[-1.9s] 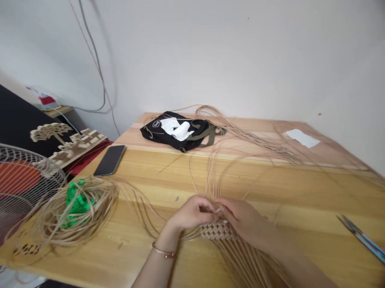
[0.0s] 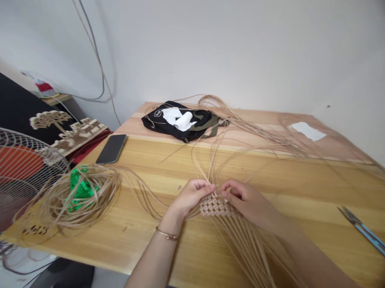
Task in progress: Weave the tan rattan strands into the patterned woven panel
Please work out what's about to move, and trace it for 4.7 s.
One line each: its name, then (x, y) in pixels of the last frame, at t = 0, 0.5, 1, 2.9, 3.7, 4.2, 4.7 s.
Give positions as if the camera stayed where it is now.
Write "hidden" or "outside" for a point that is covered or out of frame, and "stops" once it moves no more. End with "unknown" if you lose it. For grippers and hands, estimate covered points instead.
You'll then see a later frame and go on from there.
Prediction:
tan woven rattan panel with loose strands: (218, 207) (221, 207) (224, 208) (228, 212) stops

